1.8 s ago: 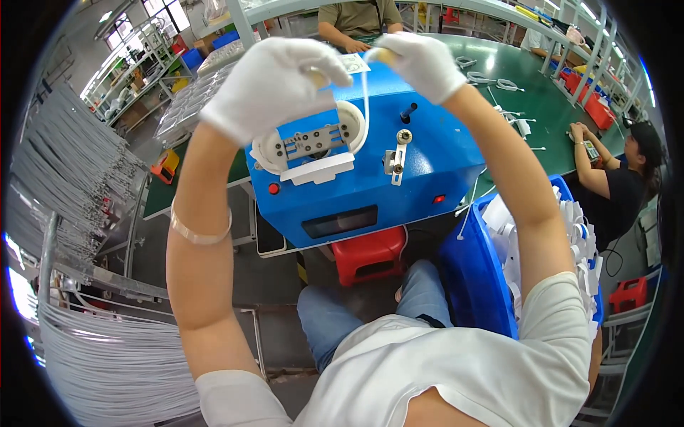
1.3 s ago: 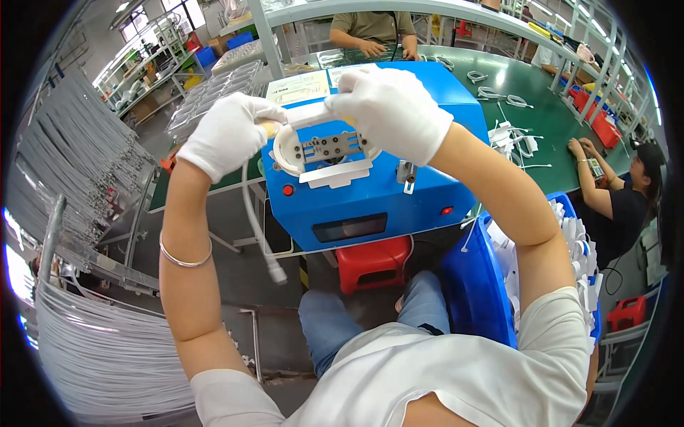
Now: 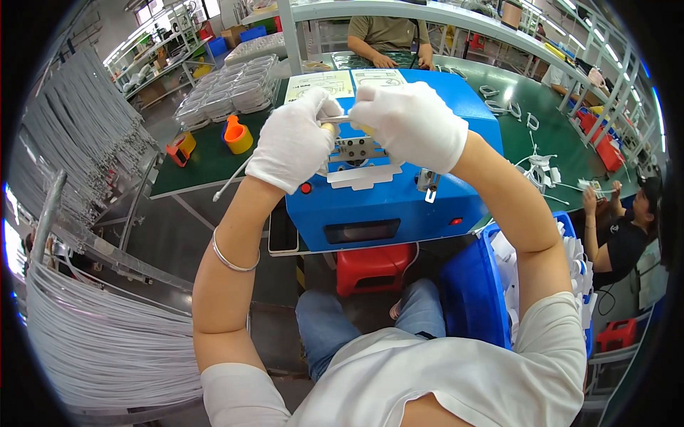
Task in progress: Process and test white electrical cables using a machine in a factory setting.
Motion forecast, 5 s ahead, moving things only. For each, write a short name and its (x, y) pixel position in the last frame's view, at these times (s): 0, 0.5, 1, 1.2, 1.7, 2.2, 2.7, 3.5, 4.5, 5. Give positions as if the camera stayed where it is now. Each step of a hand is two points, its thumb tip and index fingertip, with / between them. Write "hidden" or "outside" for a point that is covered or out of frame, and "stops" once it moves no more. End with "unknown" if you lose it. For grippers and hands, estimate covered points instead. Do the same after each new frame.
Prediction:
white cable: (333, 133) (355, 142) (526, 123) (517, 165) (517, 165) (517, 165) (517, 165) hidden hidden hidden
white paper sleeve: (358, 155) (354, 159) (507, 106) (508, 155) (508, 155) (508, 155) (508, 155) hidden hidden hidden
white paper sleeve: hidden hidden hidden hidden (525, 218) (445, 174) (359, 143) stops
white cable: hidden hidden hidden hidden hidden hidden hidden (139, 299) (327, 303) (381, 280)
left hand: (332, 126)/(333, 114) (318, 118)/(308, 141) (185, 185)/(195, 165) (193, 207)/(198, 193) (259, 194)/(266, 181) (430, 210)/(414, 182) (315, 119)/(308, 103) (170, 307)/(169, 305) (363, 300)/(362, 289) (279, 160)/(281, 152)
right hand: (371, 126)/(364, 120) (353, 112)/(361, 111) (559, 124)/(553, 122) (516, 218)/(513, 208) (540, 210)/(536, 208) (475, 210)/(464, 196) (422, 133)/(423, 112) (438, 230)/(431, 221) (370, 289)/(365, 273) (367, 232)/(356, 259)

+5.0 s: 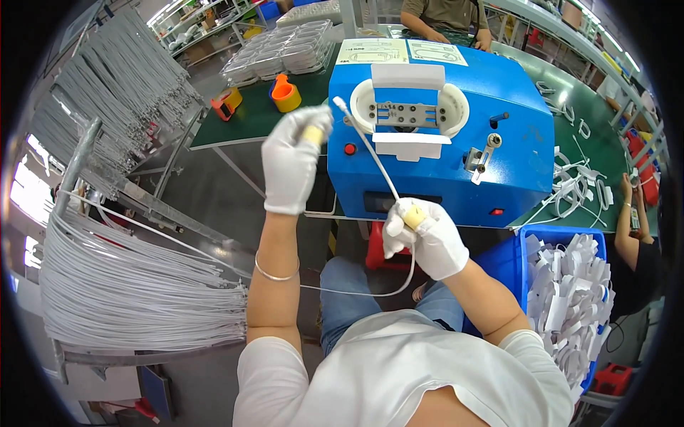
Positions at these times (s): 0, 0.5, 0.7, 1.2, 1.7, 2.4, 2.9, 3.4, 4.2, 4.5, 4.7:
white paper sleeve: (409, 112) (409, 112) (409, 112) (409, 112) (409, 112) (405, 116) (407, 116) (408, 124) (506, 88) (563, 153) (563, 153)
white cable: (411, 256) (526, 200) (522, 128) (528, 141) (500, 116) (358, 113) (411, 108) (404, 106) (532, 82) (565, 159) (565, 159)
left hand: (324, 117)/(326, 110) (332, 113)/(335, 111) (330, 138)/(335, 136) (290, 161)/(297, 159) (320, 86)/(321, 76) (349, 81)/(357, 75) (383, 89)/(379, 80) (381, 95)/(381, 83) (264, 74)/(280, 57) (237, 139)/(247, 125) (250, 135)/(260, 122)
right hand: (406, 203)/(390, 230) (536, 191)/(528, 202) (536, 132)/(530, 136) (543, 143)/(537, 149) (527, 118)/(529, 117) (434, 89)/(424, 82) (411, 65)/(408, 65) (413, 81)/(409, 80) (559, 83)/(550, 73) (562, 219)/(567, 213) (535, 279)/(542, 275)

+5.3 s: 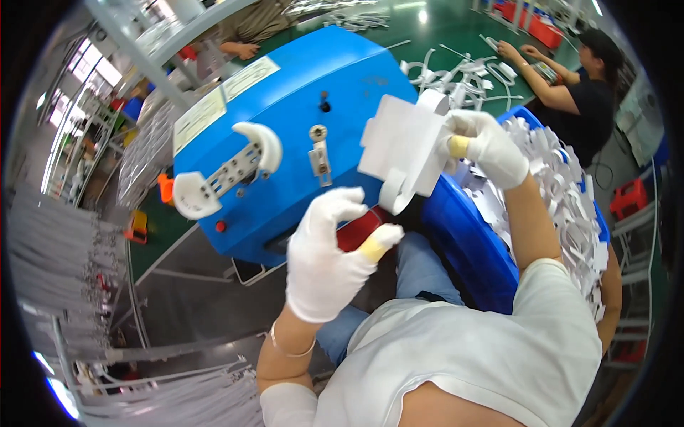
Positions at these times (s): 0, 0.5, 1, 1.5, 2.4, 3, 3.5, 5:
white paper sleeve: (406, 147) (223, 165) (229, 169) (229, 169) (229, 169) (229, 169) (229, 169) (244, 164)
white cable: hidden hidden hidden (169, 377) (332, 268) (319, 226) (360, 95) (217, 176)
left hand: (379, 229)/(354, 211) (175, 176)/(166, 171) (216, 224)/(197, 214) (197, 363)/(195, 363) (347, 292)/(353, 281) (184, 195)/(186, 190) (183, 217)/(181, 207) (183, 180)/(190, 164)
right hand: (445, 143)/(440, 144) (285, 123)/(275, 103) (330, 147)/(321, 134) (372, 272)/(367, 270) (322, 285)/(320, 284) (312, 250)/(318, 252) (358, 101)/(359, 101) (249, 123)/(233, 125)

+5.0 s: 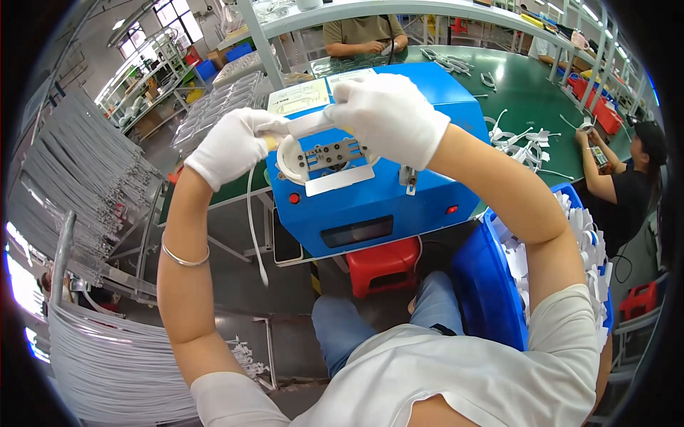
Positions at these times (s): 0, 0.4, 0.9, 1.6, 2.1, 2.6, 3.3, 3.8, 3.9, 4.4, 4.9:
white paper sleeve: (329, 155) (338, 153) (342, 157) (311, 174) (454, 105) stops
white cable: (291, 158) (344, 146) (346, 146) (308, 161) (459, 101) stops
white paper sleeve: hidden hidden hidden hidden hidden hidden (532, 177) (411, 204) (361, 153) (330, 148) (334, 151)
left hand: (278, 144)/(289, 134) (306, 136)/(304, 127) (300, 129)/(291, 112) (264, 133)/(271, 143) (217, 229)/(222, 217) (242, 257)/(247, 251) (347, 278)/(351, 256) (365, 188)/(359, 167) (302, 142)/(297, 132) (288, 137)/(271, 126) (285, 155)/(280, 145)
right hand: (358, 121)/(345, 117) (343, 118)/(344, 117) (334, 122)/(331, 118) (314, 121)/(321, 120) (517, 113)/(519, 113) (551, 207)/(557, 201) (545, 171)/(541, 170) (414, 225)/(399, 230) (420, 190)/(408, 202) (381, 128)/(373, 114) (379, 125)/(375, 119)

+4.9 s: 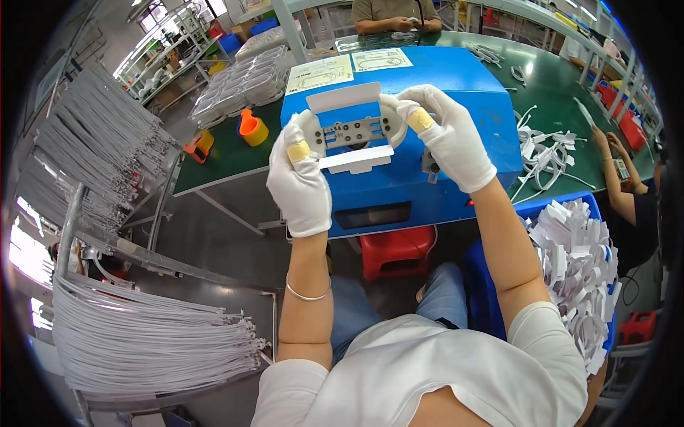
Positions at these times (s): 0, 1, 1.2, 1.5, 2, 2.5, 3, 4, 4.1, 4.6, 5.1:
white cable: hidden hidden hidden (286, 288) (365, 272) (368, 242) (395, 229) (468, 134) (446, 130) (426, 115) (345, 128)
left hand: (298, 132)/(295, 121) (202, 302)/(202, 300) (196, 309)/(196, 310) (259, 294)/(260, 294) (394, 276)/(403, 263) (346, 244)/(346, 240) (290, 138)/(288, 133) (275, 228)/(281, 225) (279, 220)/(284, 217) (276, 113)/(282, 100) (289, 103)/(302, 94)
right hand: (400, 106)/(397, 100) (400, 270)/(396, 268) (393, 291)/(390, 289) (378, 295)/(373, 292) (395, 280)/(386, 264) (364, 246)/(364, 247) (396, 237)/(393, 242) (485, 138)/(483, 150) (469, 154)/(468, 161) (465, 87)/(472, 89) (366, 85)/(357, 81)

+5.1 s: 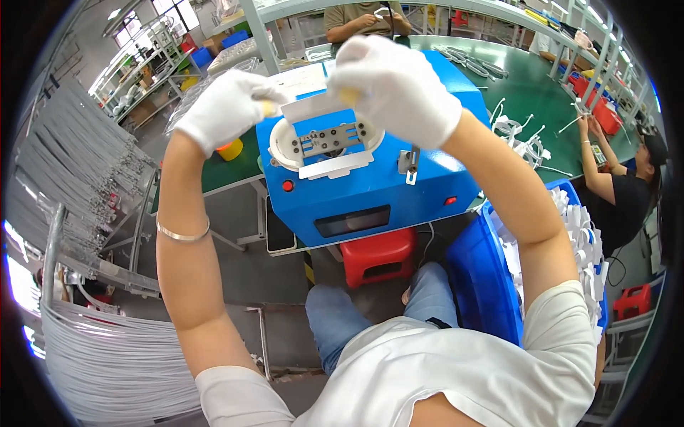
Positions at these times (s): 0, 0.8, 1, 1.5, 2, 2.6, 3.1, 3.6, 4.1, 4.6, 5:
white paper sleeve: (326, 136) (335, 141) (335, 142) (311, 154) (476, 80) hidden hidden hidden hidden hidden hidden
white cable: (326, 133) (337, 132) (330, 132) (326, 135) (500, 172) (500, 172) (500, 172) hidden hidden hidden hidden
white paper sleeve: hidden hidden hidden hidden hidden (540, 195) (511, 123) (330, 129) (327, 140) (357, 115) (357, 115)
left hand: (269, 111)/(282, 102) (303, 119)/(299, 108) (288, 107)/(281, 92) (277, 111)/(280, 122) (211, 184)/(214, 164) (235, 198)/(237, 181) (374, 214)/(375, 213) (276, 109)/(264, 110) (280, 145)/(271, 134) (188, 319)/(185, 316) (190, 323)/(187, 319)
right hand: (346, 90)/(337, 87) (323, 95)/(326, 98) (333, 107)/(323, 104) (312, 102)/(314, 95) (518, 123)/(523, 125) (552, 192)/(551, 191) (546, 140)/(540, 142) (384, 141)/(393, 137) (379, 119)/(378, 112) (429, 230)/(426, 228) (384, 291)/(383, 288)

